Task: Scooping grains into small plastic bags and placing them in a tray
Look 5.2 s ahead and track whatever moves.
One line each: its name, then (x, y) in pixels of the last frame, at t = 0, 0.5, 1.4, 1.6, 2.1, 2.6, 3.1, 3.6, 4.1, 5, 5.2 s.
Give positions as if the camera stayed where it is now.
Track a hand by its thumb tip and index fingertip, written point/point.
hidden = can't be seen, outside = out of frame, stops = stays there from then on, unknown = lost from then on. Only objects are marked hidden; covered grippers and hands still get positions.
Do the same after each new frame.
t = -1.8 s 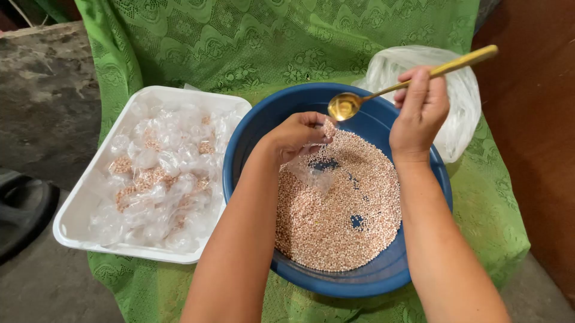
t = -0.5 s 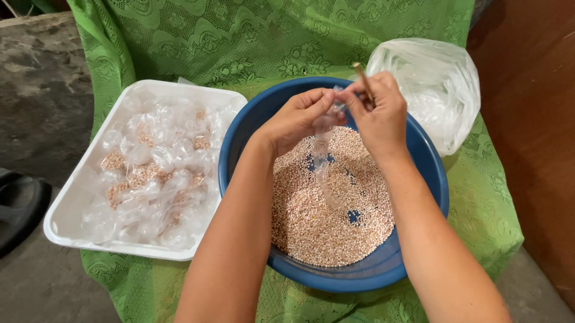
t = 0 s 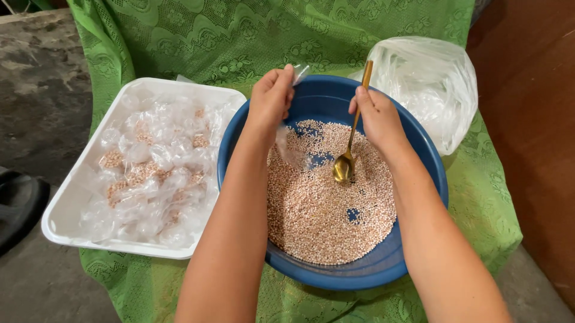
long gold spoon: (354, 128) (336, 137) (391, 87) (378, 84) (348, 129) (325, 174) stops
small clear plastic bag: (287, 130) (297, 132) (302, 139) (304, 139) (304, 127) (312, 114) (334, 93) (361, 74) (309, 101) (332, 103) (338, 108)
left hand: (290, 67)/(295, 81) (304, 91)/(306, 108) (314, 93)/(312, 115) (312, 85)/(318, 111) (308, 60)/(321, 77) (320, 73)/(321, 66) (350, 112)/(350, 83) (353, 140)/(355, 115) (304, 77)/(304, 80) (329, 104)/(330, 100) (345, 114)/(342, 114)
right hand: (361, 85)/(350, 109) (348, 98)/(342, 114) (428, 63)/(411, 75) (405, 67)/(390, 75) (358, 90)/(348, 109) (348, 92)/(327, 94) (343, 86)/(343, 86) (360, 72)/(366, 76) (328, 140)/(322, 142) (342, 99)/(345, 96) (341, 106)/(341, 101)

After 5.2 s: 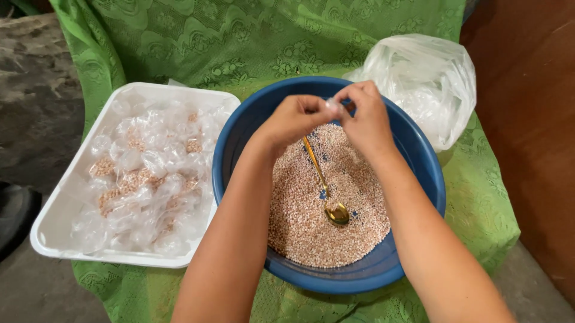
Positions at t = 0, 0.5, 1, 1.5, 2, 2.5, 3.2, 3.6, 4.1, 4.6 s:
small clear plastic bag: hidden hidden (424, 70) (335, 101) (325, 83) (313, 83) (311, 87) (308, 86) (312, 111) (314, 122)
left hand: (339, 114)/(336, 113) (163, 109)/(142, 108) (254, 102)/(232, 68) (324, 106)/(322, 94) (281, 71)/(265, 62) (267, 62)/(249, 56) (267, 63)/(249, 58) (267, 59)/(242, 54) (313, 78)/(289, 40) (301, 71)/(309, 69)
right hand: (336, 106)/(335, 101) (432, 110)/(414, 95) (437, 62)/(436, 64) (361, 85)/(370, 82) (379, 88)/(394, 78) (376, 106)/(369, 97) (362, 109)/(358, 102) (361, 114)/(354, 105) (337, 102)/(336, 91) (329, 101)/(331, 92)

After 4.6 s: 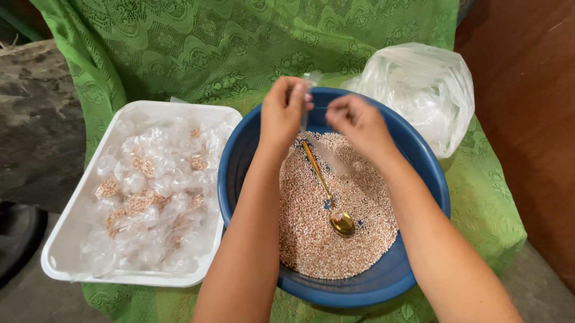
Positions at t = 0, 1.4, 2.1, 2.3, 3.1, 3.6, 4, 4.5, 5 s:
long gold spoon: (324, 186) (368, 117) (398, 90) (395, 91) (320, 158) (390, 103) (394, 94) (359, 139) (327, 187)
small clear plastic bag: (314, 135) (294, 169) (309, 170) (312, 172) (293, 162) (310, 164) (314, 166) (306, 147) (315, 120)
left hand: (299, 85)/(307, 83) (306, 101)/(303, 125) (314, 102)/(323, 125) (312, 99)/(322, 119) (287, 83)/(294, 104) (301, 103)/(300, 131) (311, 103)/(315, 134) (283, 69)/(318, 87) (325, 78)/(329, 74)
right hand: (328, 114)/(329, 105) (383, 93)/(376, 99) (431, 72)/(414, 79) (421, 77)/(407, 79) (320, 137)/(318, 150) (416, 82)/(411, 87) (415, 76)/(401, 86) (360, 107)/(358, 117) (342, 100)/(340, 81)

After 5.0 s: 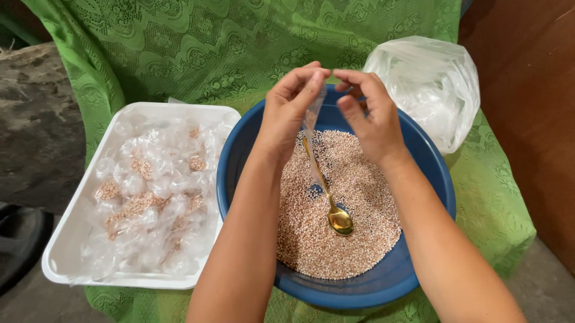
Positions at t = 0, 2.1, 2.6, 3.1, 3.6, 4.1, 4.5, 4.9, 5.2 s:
small clear plastic bag: (312, 117) (320, 100) (327, 103) (325, 106) (312, 107) (287, 89) hidden hidden hidden
small clear plastic bag: hidden hidden hidden hidden hidden hidden hidden (432, 90) (365, 92)
left hand: (321, 73)/(326, 69) (321, 94)/(321, 90) (326, 101)/(328, 95) (326, 102)/(326, 101) (315, 102)/(312, 101) (280, 73)/(283, 83) (184, 174)/(170, 183) (247, 122)/(231, 119) (369, 114)/(361, 52)
right hand: (339, 95)/(337, 75) (517, 308)/(518, 300) unknown

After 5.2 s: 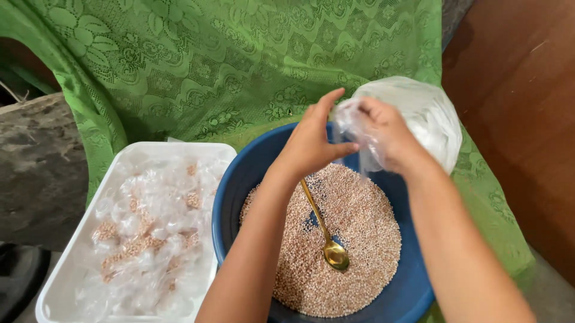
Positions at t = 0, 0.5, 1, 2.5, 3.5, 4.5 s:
small clear plastic bag: (352, 126) (305, 140) (303, 142) (323, 142) (321, 136) (318, 149)
small clear plastic bag: (369, 154) (328, 169) (332, 172) (339, 179) stops
left hand: (355, 148)/(344, 92) (294, 136)/(290, 130) (296, 120)/(294, 127) (312, 141)/(311, 144) (305, 131)/(302, 146) (313, 136)/(311, 142)
right hand: (355, 113)/(350, 107) (341, 158)/(340, 153) (319, 150)/(312, 142) (340, 132)/(343, 123) (377, 105)/(360, 117) (332, 135)/(327, 141)

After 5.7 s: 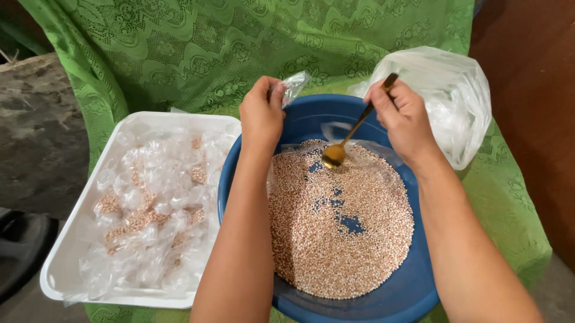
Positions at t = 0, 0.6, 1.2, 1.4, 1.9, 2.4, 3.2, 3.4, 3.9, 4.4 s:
long gold spoon: (359, 121) (323, 186) (405, 103) (392, 98) (378, 123) (357, 135) (411, 97) (402, 95) (356, 170) (337, 202)
small clear plastic bag: (287, 93) (308, 122) (314, 133) (312, 136) (301, 111) (306, 125) (310, 134) (310, 132) (313, 133) (332, 111)
left hand: (281, 87)/(286, 89) (301, 97)/(301, 130) (311, 109)/(304, 143) (316, 109)/(311, 139) (290, 80)/(300, 114) (297, 97)/(297, 136) (306, 103)/(305, 142) (306, 104)/(306, 141) (321, 131)/(315, 141) (338, 90)/(334, 89)
right hand: (371, 87)/(362, 100) (324, 132)/(327, 147) (454, 75)/(435, 84) (441, 71)/(422, 82) (405, 91)/(391, 101) (382, 96)/(374, 106) (464, 70)/(443, 80) (453, 68)/(429, 81) (356, 124)/(351, 133) (353, 106)/(341, 93)

